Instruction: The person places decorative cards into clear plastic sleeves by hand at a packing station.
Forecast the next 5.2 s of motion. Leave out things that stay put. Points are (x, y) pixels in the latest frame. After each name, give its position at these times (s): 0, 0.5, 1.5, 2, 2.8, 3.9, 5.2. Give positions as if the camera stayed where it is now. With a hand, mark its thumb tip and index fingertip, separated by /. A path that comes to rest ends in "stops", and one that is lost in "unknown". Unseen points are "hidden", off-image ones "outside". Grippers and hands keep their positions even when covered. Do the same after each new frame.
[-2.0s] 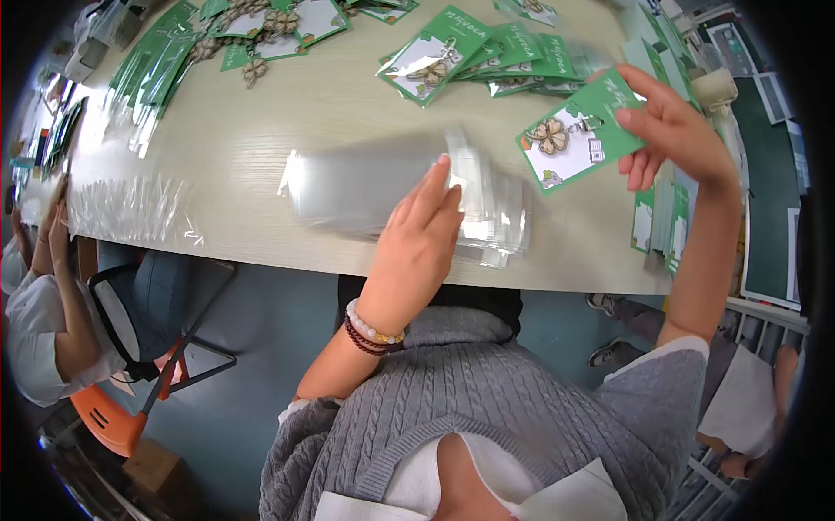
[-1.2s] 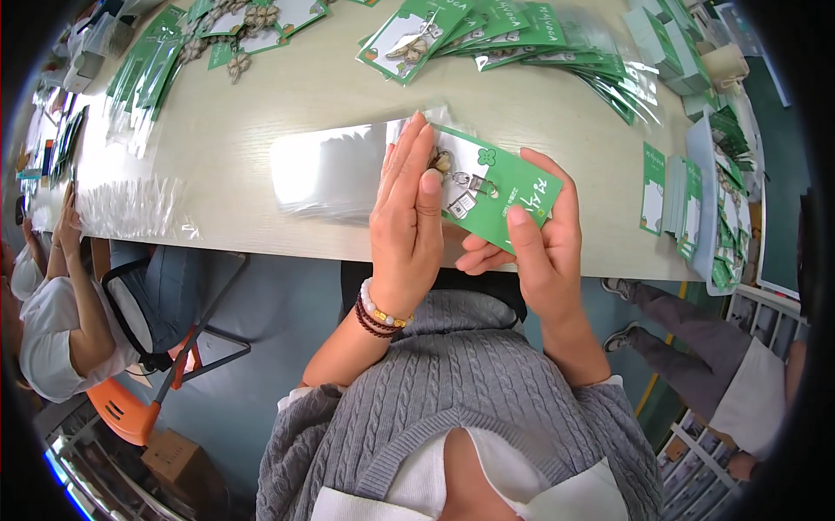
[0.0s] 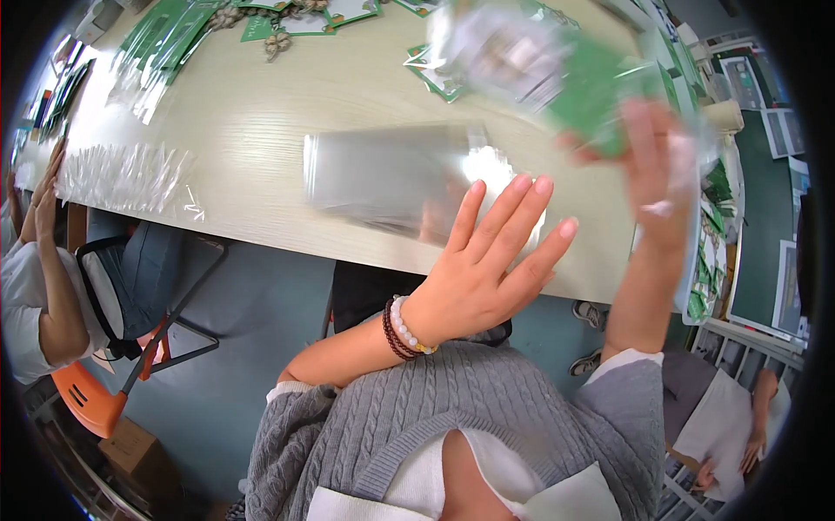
green card with clover keychain: (541, 72) (472, 38) (493, 46) stops
clear plastic sleeve: (561, 78) (490, 33) (503, 49) stops
green card with clover keychain: hidden hidden outside outside (359, 18) (571, 230) (528, 232)
clear plastic sleeve: (398, 176) (398, 176) (398, 176) (398, 176) (398, 176) (379, 179) (390, 181)
left hand: (537, 274)/(573, 224) (495, 178)/(478, 92) (519, 95)/(519, 16) (471, 245)/(467, 187) (497, 270)/(496, 217) (470, 221)/(470, 195) (484, 215)/(491, 168)
right hand: (640, 128)/(622, 101) outside/(515, 17) outside (362, 8)/outside (374, 7)/outside (602, 217)/(587, 215) (561, 231)/(541, 198)

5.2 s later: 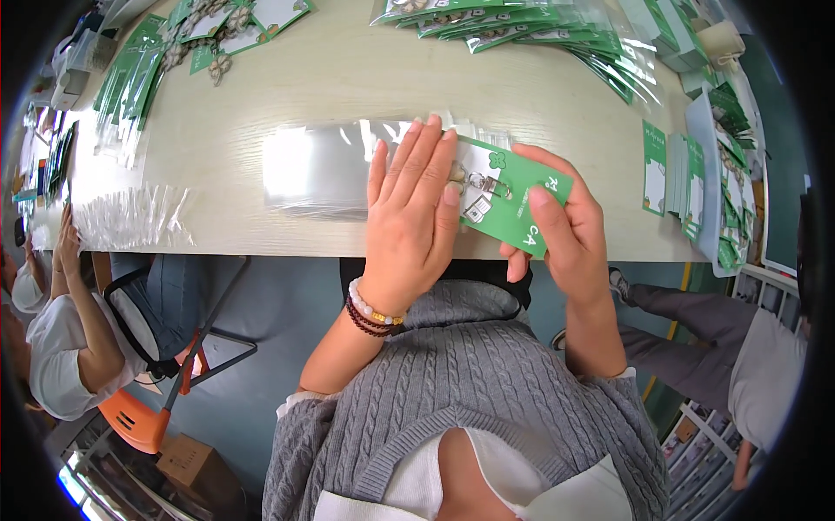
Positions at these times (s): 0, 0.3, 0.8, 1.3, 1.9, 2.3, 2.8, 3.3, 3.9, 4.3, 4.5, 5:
green card with clover keychain: (502, 194) (472, 183) (417, 157) (447, 12) outside stops
clear plastic sleeve: (359, 167) (435, 167) (435, 159) (472, 9) outside stops
green card with clover keychain: hidden hidden hidden hidden (287, 1) outside outside (502, 133) (482, 187) (474, 180) (451, 183) (401, 162)
clear plastic sleeve: hidden hidden hidden (355, 167) (355, 167) (355, 167) (355, 167) (344, 164) (348, 167) (409, 167) (434, 176) (419, 164)
left hand: (445, 185)/(443, 131) (451, 187)/(446, 132) (526, 240)/(539, 165) (503, 243)/(505, 169) (473, 214)/(461, 171) (472, 219)/(467, 180) (452, 187)/(455, 167) (403, 163)/(406, 131) (422, 174)/(416, 144) (433, 187)/(437, 155) (471, 212)/(470, 167) (522, 247)/(537, 199)
right hand: (538, 187)/(513, 153) (537, 177)/(502, 144) (492, 183)/(480, 144) outside/(510, 2) outside outside outside (548, 160)/(544, 112) (517, 205)/(503, 154) (517, 190)/(501, 144) (504, 186)/(484, 143) (462, 200)/(451, 166)

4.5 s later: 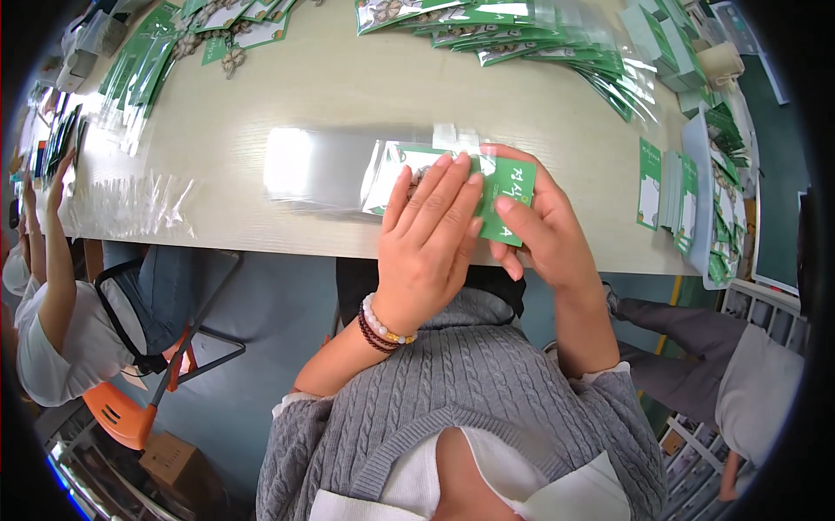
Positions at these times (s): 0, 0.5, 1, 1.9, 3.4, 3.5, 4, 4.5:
green card with clover keychain: (453, 190) (402, 167) (434, 21) (396, 4) stops
clear plastic sleeve: (437, 182) (421, 171) (456, 20) (409, 1) stops
green card with clover keychain: hidden hidden hidden hidden outside (480, 6) (518, 150) (497, 181)
left hand: (472, 218)/(474, 175) (520, 254)/(537, 207) (496, 246)/(504, 185) (480, 235)/(463, 185) (452, 212)/(447, 174) (440, 205)/(443, 174) (429, 165)/(431, 138) (445, 181)/(447, 146)
right hand: (505, 195)/(487, 153) (463, 207)/(453, 174) (503, 4)/(519, 27) outside outside outside (572, 183)/(575, 131) (533, 210)/(532, 154)

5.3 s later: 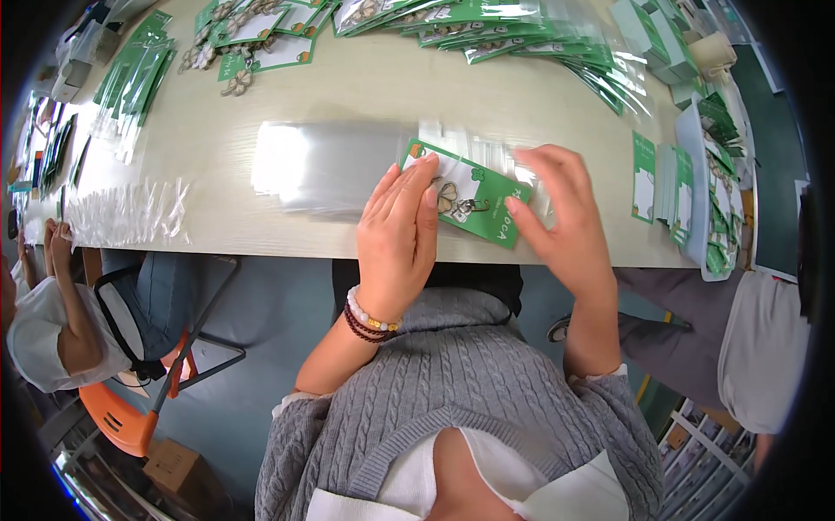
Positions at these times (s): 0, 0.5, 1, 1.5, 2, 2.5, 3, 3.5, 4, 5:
green card with clover keychain: (467, 194) (455, 191) (469, 201) (417, 148) (425, 155) (404, 124) (409, 96) (398, 141) (377, 13) (377, 13)
clear plastic sleeve: (359, 165) (359, 165) (362, 166) (433, 154) (439, 161) (421, 127) (433, 95) (420, 131) (391, 7) (391, 7)
left hand: (429, 190)/(434, 162) (425, 189)/(432, 164) (416, 192)/(426, 171) (491, 233)/(496, 195) (481, 234)/(507, 197) (486, 241)/(507, 196) (451, 253)/(456, 223) (417, 206)/(349, 131) (420, 190)/(372, 118) (427, 207)/(401, 149)
right hand: (522, 195)/(526, 149) (480, 208)/(460, 174) (537, 222)/(524, 239) (485, 185)/(468, 200) (500, 188)/(484, 185) (475, 141)/(479, 142) (501, 76)/(494, 81) (444, 97)/(462, 107) outside outside

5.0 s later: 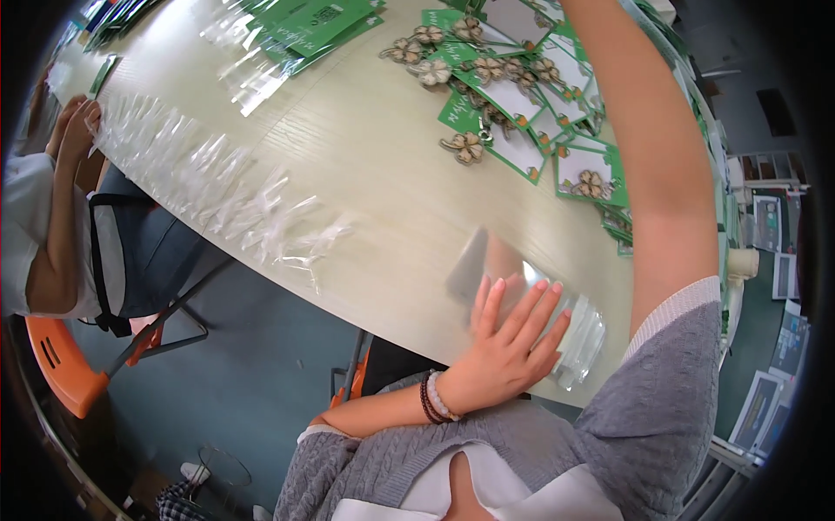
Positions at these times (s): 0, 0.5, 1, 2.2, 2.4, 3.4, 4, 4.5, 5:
green card with clover keychain: hidden (685, 183) (606, 328) (595, 355) (581, 365) (580, 365) (562, 323) (546, 289) (646, 239)
clear plastic sleeve: (509, 287) (509, 287) (509, 287) (521, 299) (524, 300) (522, 302) (567, 327) (562, 305) (654, 246)
left hand: (551, 357)/(564, 313) (536, 343)/(557, 320) (530, 351)/(551, 335) (572, 342)/(579, 319) (573, 346)/(581, 324) (558, 358)/(583, 329) (575, 382)/(605, 350) (577, 395)/(617, 369) (569, 376)/(618, 347)
right hand: outside (731, 165)/(722, 165) (634, 339)/(627, 319) (608, 384)/(613, 346) (592, 390)/(597, 351) (599, 377)/(595, 341) (590, 362)/(577, 324) (594, 329)/(585, 322) (692, 261)/(690, 229)

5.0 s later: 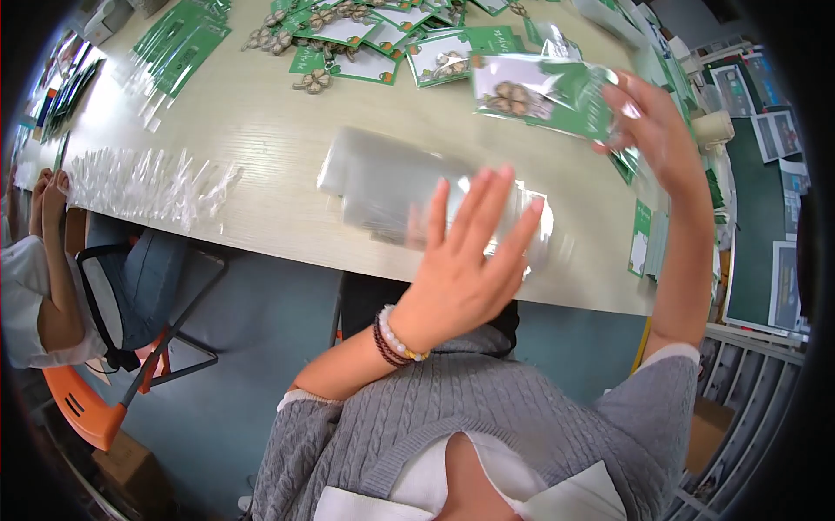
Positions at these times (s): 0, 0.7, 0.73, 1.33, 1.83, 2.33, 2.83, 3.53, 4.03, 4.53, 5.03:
green card with clover keychain: (543, 94) (493, 59) (498, 59) hidden hidden hidden hidden hidden hidden hidden hidden
clear plastic sleeve: (558, 98) (512, 58) (516, 58) hidden hidden hidden hidden hidden hidden hidden hidden
stack of sleeved green cards: (541, 78) (556, 94) (560, 95) (588, 103) (599, 102) (604, 91) outside (202, 17) (172, 32) (170, 37) (153, 28)
left hand: (510, 261)/(537, 199) (475, 94)/(488, 24) (479, 94)/(493, 26) (544, 105)/(548, 44) (565, 129)/(574, 64) (570, 128)/(584, 58) outside (223, 26)/(206, 36) (216, 70)/(225, 68) (273, 101)/(248, 75) (247, 47)/(251, 26)
right hand: (603, 90)/(595, 68) (651, 128)/(641, 134) (651, 142)/(640, 148) (602, 140)/(589, 135) (585, 117)/(573, 117) (575, 110)/(587, 86) outside (202, 36)/(183, 21) (211, 71)/(200, 20) (261, 42)/(192, 25) outside/(176, 9)

